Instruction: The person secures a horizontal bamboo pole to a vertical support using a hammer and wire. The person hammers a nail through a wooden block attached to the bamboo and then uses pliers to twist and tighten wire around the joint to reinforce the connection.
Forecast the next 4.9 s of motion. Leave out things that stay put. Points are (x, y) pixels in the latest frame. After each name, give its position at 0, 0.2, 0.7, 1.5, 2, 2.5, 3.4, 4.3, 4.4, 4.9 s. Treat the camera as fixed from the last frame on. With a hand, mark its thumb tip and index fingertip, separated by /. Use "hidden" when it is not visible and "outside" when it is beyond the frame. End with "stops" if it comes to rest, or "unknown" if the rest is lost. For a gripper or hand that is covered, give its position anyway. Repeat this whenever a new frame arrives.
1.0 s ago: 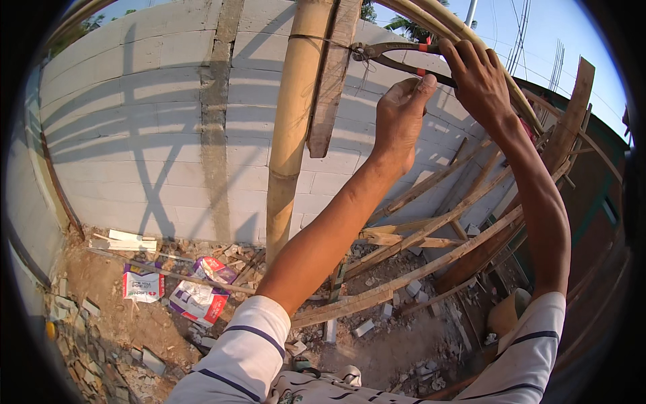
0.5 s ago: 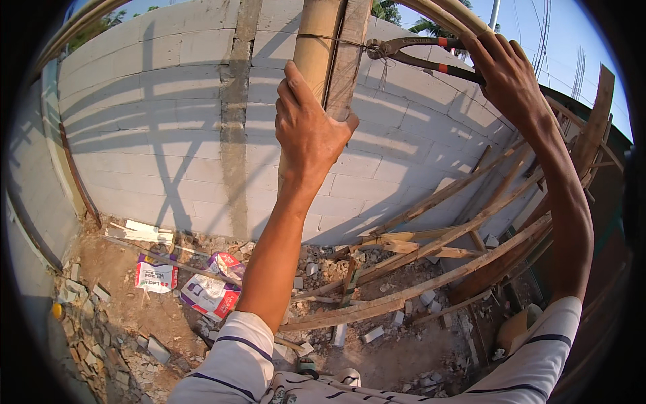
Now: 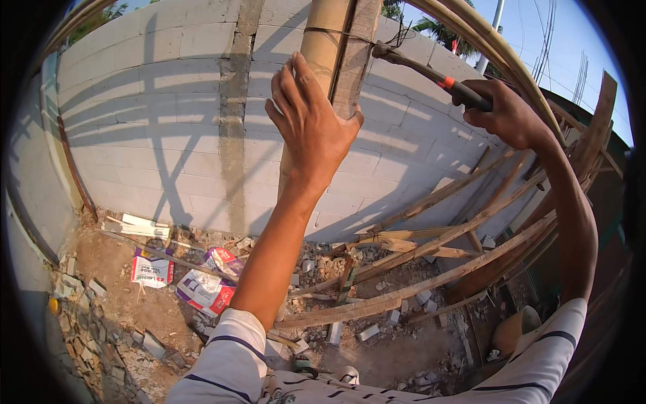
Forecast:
pincer pliers with black and orange handles: (436, 77) (436, 71) (448, 67) (446, 79) (439, 64) (409, 95) (417, 88) (405, 76) (406, 80) (397, 79)
thin dark tie wire: (371, 42) (367, 41) (374, 41) (370, 43) (368, 39) (363, 42) (363, 39) (347, 47) (345, 45) (337, 42)
left hand: (348, 105)/(308, 56) (432, 119)/(451, 92) (449, 62)/(450, 63) (434, 80)/(442, 73) (363, 103)/(305, 40) (350, 108)/(287, 52) (348, 108)/(285, 50) (334, 110)/(273, 56) (335, 111)/(271, 59) (328, 109)/(265, 56)
right hand: (470, 114)/(464, 102) (468, 115)/(461, 113) (484, 83)/(477, 58) (471, 108)/(469, 63) (485, 83)/(470, 60) (431, 143)/(439, 106) (445, 136)/(443, 93) (436, 109)/(421, 90) (430, 108)/(424, 85) (419, 107)/(425, 90)

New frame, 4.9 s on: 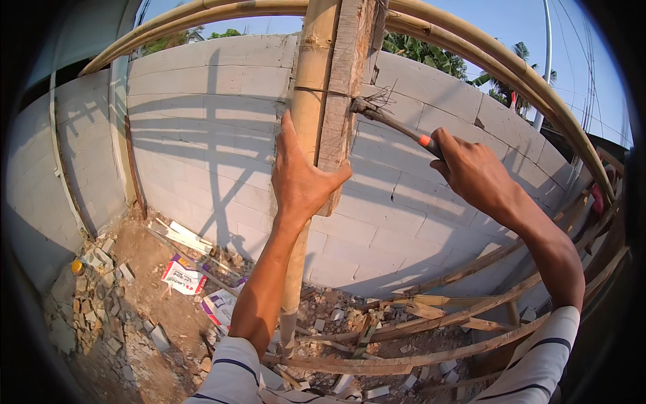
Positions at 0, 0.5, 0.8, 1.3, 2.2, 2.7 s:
pincer pliers with black and orange handles: (414, 135) (405, 128) (406, 136) (459, 197) (356, 391) outside
thin dark tie wire: (352, 98) (336, 94) (347, 95) (355, 96) (371, 95) (376, 97)
left hand: (342, 164)/(284, 111) (332, 161)/(273, 109) (336, 163)/(280, 110) (340, 127)/(334, 77) (363, 91)/(358, 89) (365, 98)/(375, 83)
right hand: (437, 166)/(443, 147) (430, 171)/(436, 152) (416, 170)/(428, 166) (481, 230)/(477, 216) (344, 397)/(343, 399) outside

